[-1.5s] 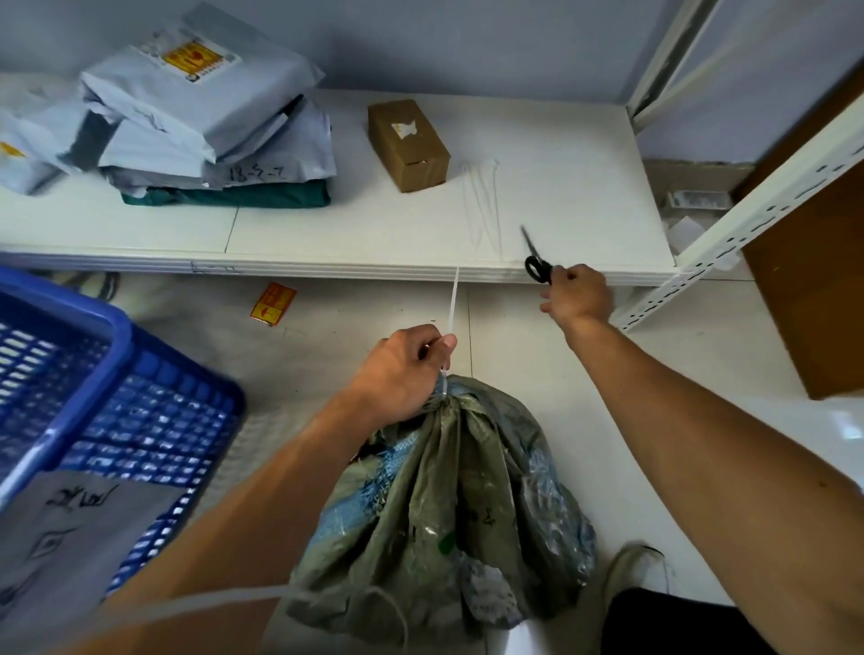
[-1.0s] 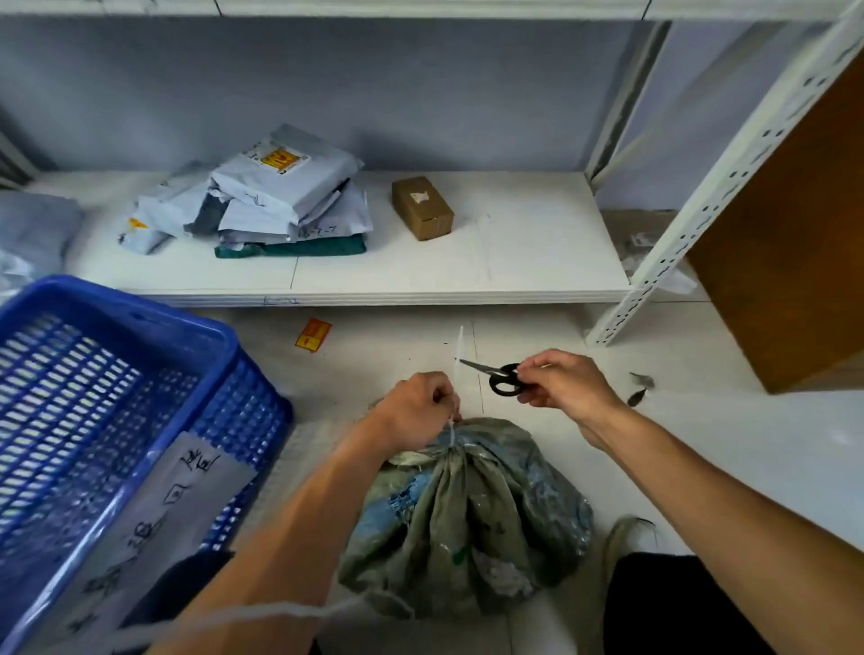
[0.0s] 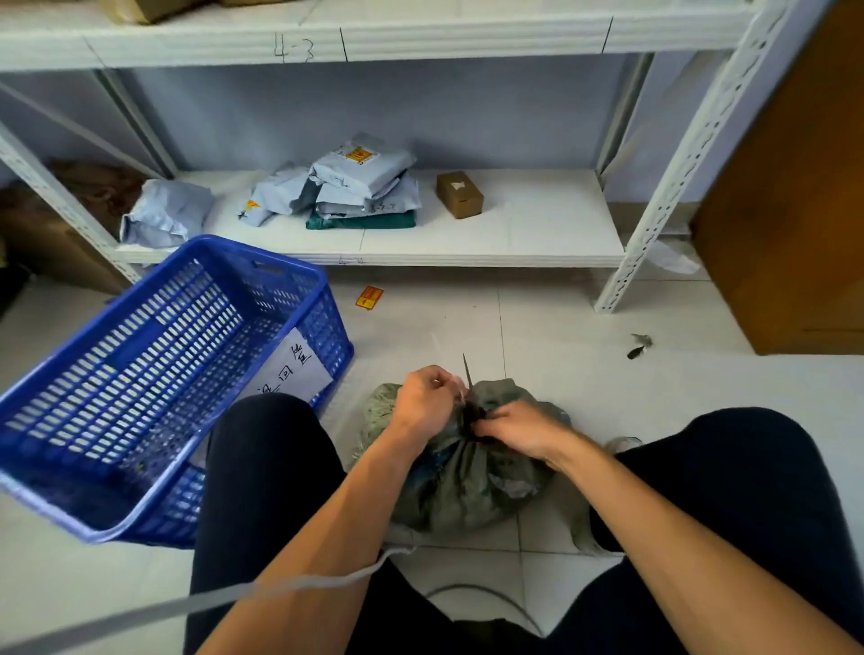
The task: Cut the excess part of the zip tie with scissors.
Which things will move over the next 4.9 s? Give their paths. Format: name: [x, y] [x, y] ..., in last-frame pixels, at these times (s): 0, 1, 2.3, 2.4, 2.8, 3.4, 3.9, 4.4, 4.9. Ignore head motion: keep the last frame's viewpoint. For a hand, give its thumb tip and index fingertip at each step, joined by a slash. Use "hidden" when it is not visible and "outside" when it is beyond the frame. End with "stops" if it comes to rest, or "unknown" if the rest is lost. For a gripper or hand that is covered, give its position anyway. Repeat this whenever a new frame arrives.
black-handled scissors: [471, 393] [492, 392] [499, 419] [500, 418] [499, 416] [498, 414] [498, 413] [491, 415] [491, 408]
white zip tie: hidden [443, 380] [476, 398] [476, 398] [475, 395] [475, 394] [472, 393] [470, 395] [479, 392]
left hand: [456, 381]/[464, 390] [445, 374]/[450, 381] [475, 381]/[483, 391] [474, 380]/[482, 390] [473, 378]/[481, 388] [470, 377]/[479, 388] [472, 377]/[478, 389] [479, 375]/[477, 385] [473, 399]/[459, 423]
right hand: [472, 428]/[476, 441] [492, 414]/[519, 426] [486, 432]/[523, 404] [486, 432]/[523, 404] [486, 431]/[522, 399] [487, 426]/[522, 397] [490, 426]/[518, 403] [492, 427]/[520, 430] [488, 422]/[520, 450]

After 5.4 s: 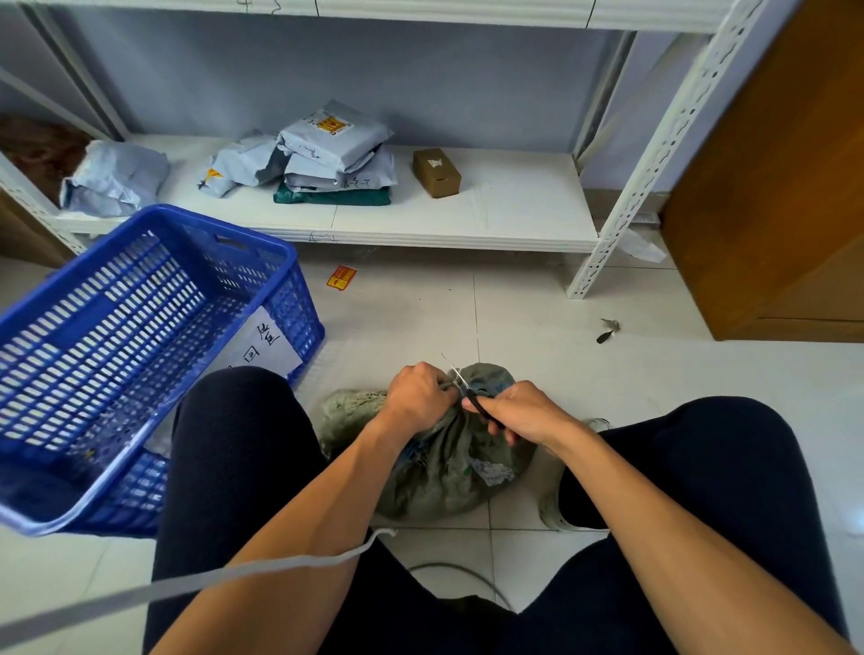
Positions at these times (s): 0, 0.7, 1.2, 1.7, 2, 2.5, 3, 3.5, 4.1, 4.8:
black-handled scissors: [471, 394] [470, 397] [470, 395] [474, 389] [473, 388] [464, 389] [480, 382] [475, 372] [461, 359] [472, 287]
green woven bag: [439, 448] [440, 446] [437, 446] [436, 448] [437, 447] [437, 447] [439, 447] [441, 445] [437, 434] [436, 380]
white zip tie: [452, 371] [453, 374] [452, 372] [471, 374] [470, 373] [468, 369] hidden hidden hidden hidden
left hand: [452, 389]/[448, 401] [450, 380]/[443, 392] [449, 378]/[441, 388] [455, 386]/[449, 387] [457, 387]/[449, 387] [448, 377]/[442, 383] [446, 379]/[445, 386] [447, 375]/[445, 382] [448, 370]/[447, 343] [434, 305]/[441, 300]
right hand: [460, 399]/[486, 423] [467, 404]/[482, 426] [461, 400]/[474, 426] [463, 386]/[473, 425] [463, 383]/[471, 423] [456, 394]/[466, 418] [469, 379]/[475, 403] [465, 386]/[469, 393] [465, 387]/[474, 381] [478, 305]/[482, 302]

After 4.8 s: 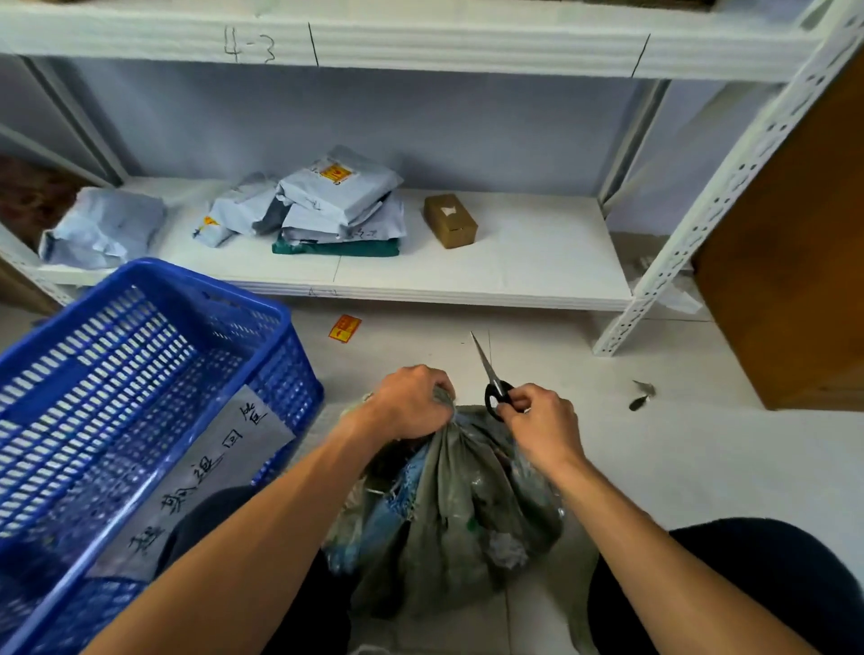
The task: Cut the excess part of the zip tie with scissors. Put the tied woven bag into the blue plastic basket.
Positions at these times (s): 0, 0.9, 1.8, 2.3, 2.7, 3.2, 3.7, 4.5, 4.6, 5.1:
black-handled scissors: [494, 382] [490, 285] [481, 271] stops
green woven bag: [448, 506] [453, 417] [448, 418] [455, 450] [464, 520] [448, 536] [396, 512] outside outside outside
left hand: [447, 407]/[456, 397] [447, 338]/[455, 339] [446, 351]/[443, 345] [448, 382]/[455, 358] [471, 436]/[483, 408] [435, 470]/[411, 457] [375, 363]/[349, 349] unknown
right hand: [500, 403]/[505, 396] [495, 289]/[502, 290] [482, 291]/[481, 292] [455, 400]/[447, 379] [470, 433]/[469, 426] [431, 432]/[430, 421] [351, 382]/[339, 359] unknown

